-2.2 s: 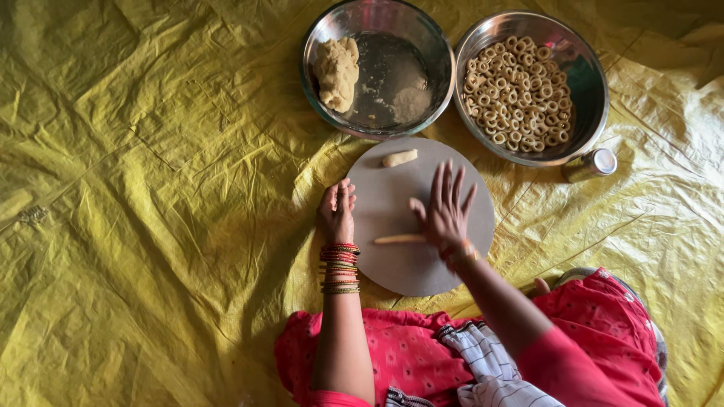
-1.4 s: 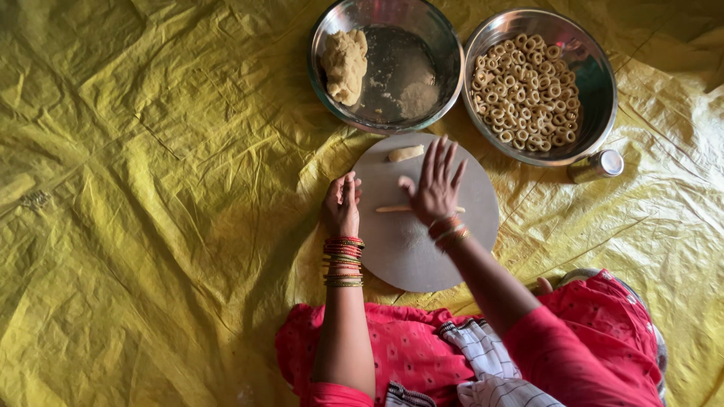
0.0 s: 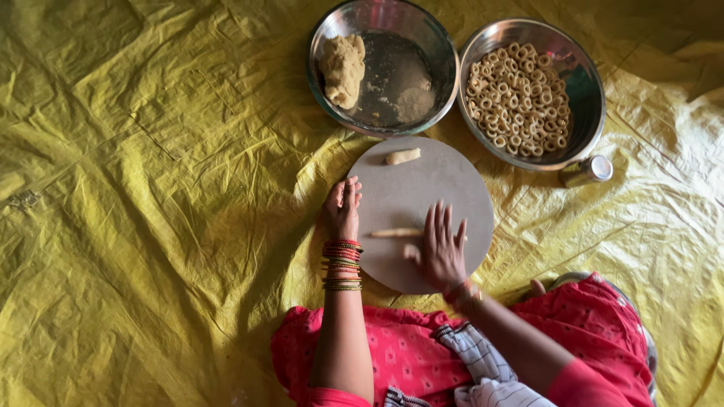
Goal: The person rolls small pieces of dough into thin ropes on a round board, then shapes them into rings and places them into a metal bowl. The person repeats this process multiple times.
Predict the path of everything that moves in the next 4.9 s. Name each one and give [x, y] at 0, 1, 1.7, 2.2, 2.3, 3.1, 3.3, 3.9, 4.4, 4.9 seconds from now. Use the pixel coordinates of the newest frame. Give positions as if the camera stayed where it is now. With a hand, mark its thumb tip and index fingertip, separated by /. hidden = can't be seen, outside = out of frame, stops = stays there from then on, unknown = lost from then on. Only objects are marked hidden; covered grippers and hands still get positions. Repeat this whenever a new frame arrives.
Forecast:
thin dough rope: [417, 233] [420, 195] [420, 255] [414, 245] [414, 263] [411, 265] [412, 247] [407, 224] [411, 212] [411, 251]
left hand: [348, 182]/[354, 178] [350, 182]/[354, 179] [345, 180]/[352, 177] [327, 183]/[334, 178] [313, 185]/[320, 179] [303, 189]/[311, 183] [305, 188]/[312, 183] [301, 189]/[303, 182] [297, 190]/[286, 188] [302, 187]/[294, 182]
right hand: [402, 246]/[436, 205] [411, 178]/[453, 146] [381, 277]/[409, 228] [367, 236]/[404, 192] [366, 276]/[399, 226] [362, 290]/[388, 237] [363, 242]/[393, 197] [340, 206]/[369, 165] [345, 178]/[376, 142] [345, 260]/[368, 215]

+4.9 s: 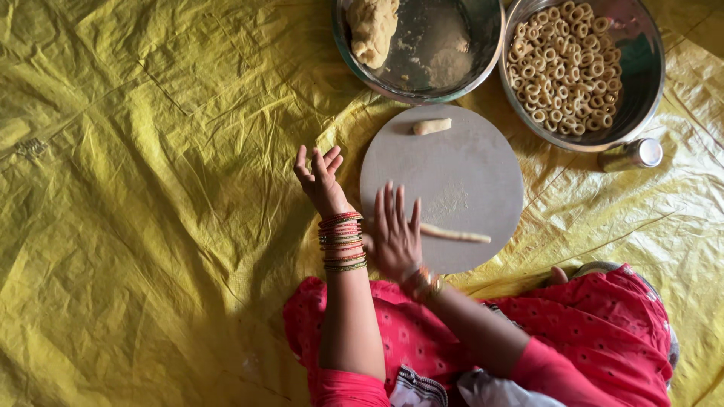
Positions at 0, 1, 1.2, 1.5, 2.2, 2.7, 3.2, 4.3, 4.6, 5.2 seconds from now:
thin dough rope: [428, 230] [431, 222] [441, 184] [437, 204] [435, 194] [424, 245] [447, 188] [453, 214] [458, 231] [458, 231]
left hand: [314, 152]/[304, 146] [314, 151]/[306, 146] [314, 151]/[307, 147] [320, 153]/[312, 147] [327, 149]/[321, 142] [327, 148]/[323, 140] [325, 148]/[323, 139] [350, 181]/[333, 162] [359, 194]/[353, 173] [421, 227]/[445, 216]
right hand: [357, 234]/[384, 188] [377, 238]/[413, 192] [391, 152]/[435, 117] [384, 188]/[429, 152] [413, 160]/[457, 126] [388, 254]/[426, 209] [438, 124]/[487, 97] [459, 145]/[495, 118] [597, 216]/[617, 191] [625, 350]/[630, 340]

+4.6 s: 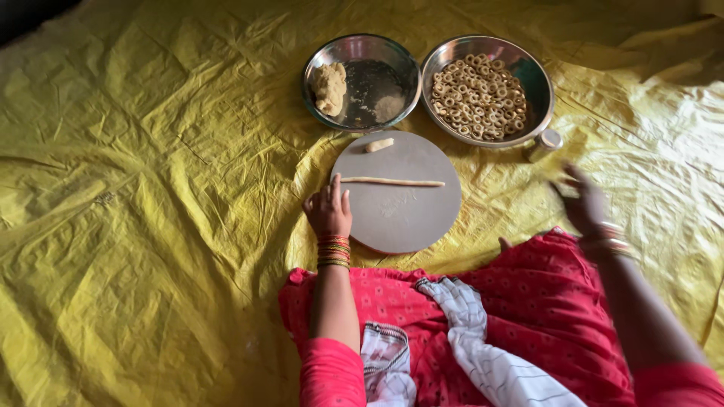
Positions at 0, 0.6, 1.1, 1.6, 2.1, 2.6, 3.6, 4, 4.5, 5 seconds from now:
thin dough rope: [391, 181] [391, 181] [391, 181] [391, 181] [391, 181] [391, 181] [391, 181] [391, 181] [383, 165] [402, 186]
left hand: [344, 191]/[336, 174] [393, 207]/[410, 195] [502, 194]/[527, 179] outside/[242, 401] [460, 216]/[456, 202] [455, 253]/[446, 247] [451, 273]/[437, 272] [423, 248]/[416, 247] [374, 164]/[373, 160] [391, 190]/[381, 175]
right hand: [548, 184]/[559, 162] [641, 319]/[646, 312] outside [591, 347]/[590, 341] [525, 286]/[509, 263] [622, 167]/[622, 154] [468, 185]/[459, 173] [423, 177]/[424, 157] [418, 173]/[420, 166] [405, 201]/[393, 169]

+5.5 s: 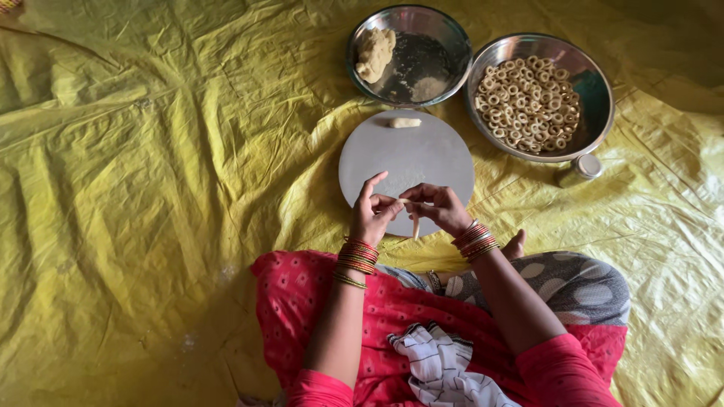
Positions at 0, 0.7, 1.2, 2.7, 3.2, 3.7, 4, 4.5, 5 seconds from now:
thin dough rope: [405, 202] [396, 204] [394, 198] [414, 198] [402, 215] [399, 192] [411, 185] stops
short curved dough strand: hidden [421, 183] [401, 132] stops
left hand: [402, 204]/[386, 174] [393, 191]/[380, 174] [378, 185]/[370, 183] [318, 172]/[312, 162] [327, 175]/[325, 171] [332, 177]/[331, 173] [340, 177]/[340, 173] [350, 184]/[348, 184] [346, 198]/[340, 192]
right hand: [409, 207]/[403, 200] [426, 179]/[424, 158] [402, 205]/[395, 199] [422, 181]/[431, 167] [370, 219]/[387, 181] [371, 203]/[393, 165] [384, 179]/[413, 148] [414, 153]/[442, 139] [555, 87]/[465, 81]

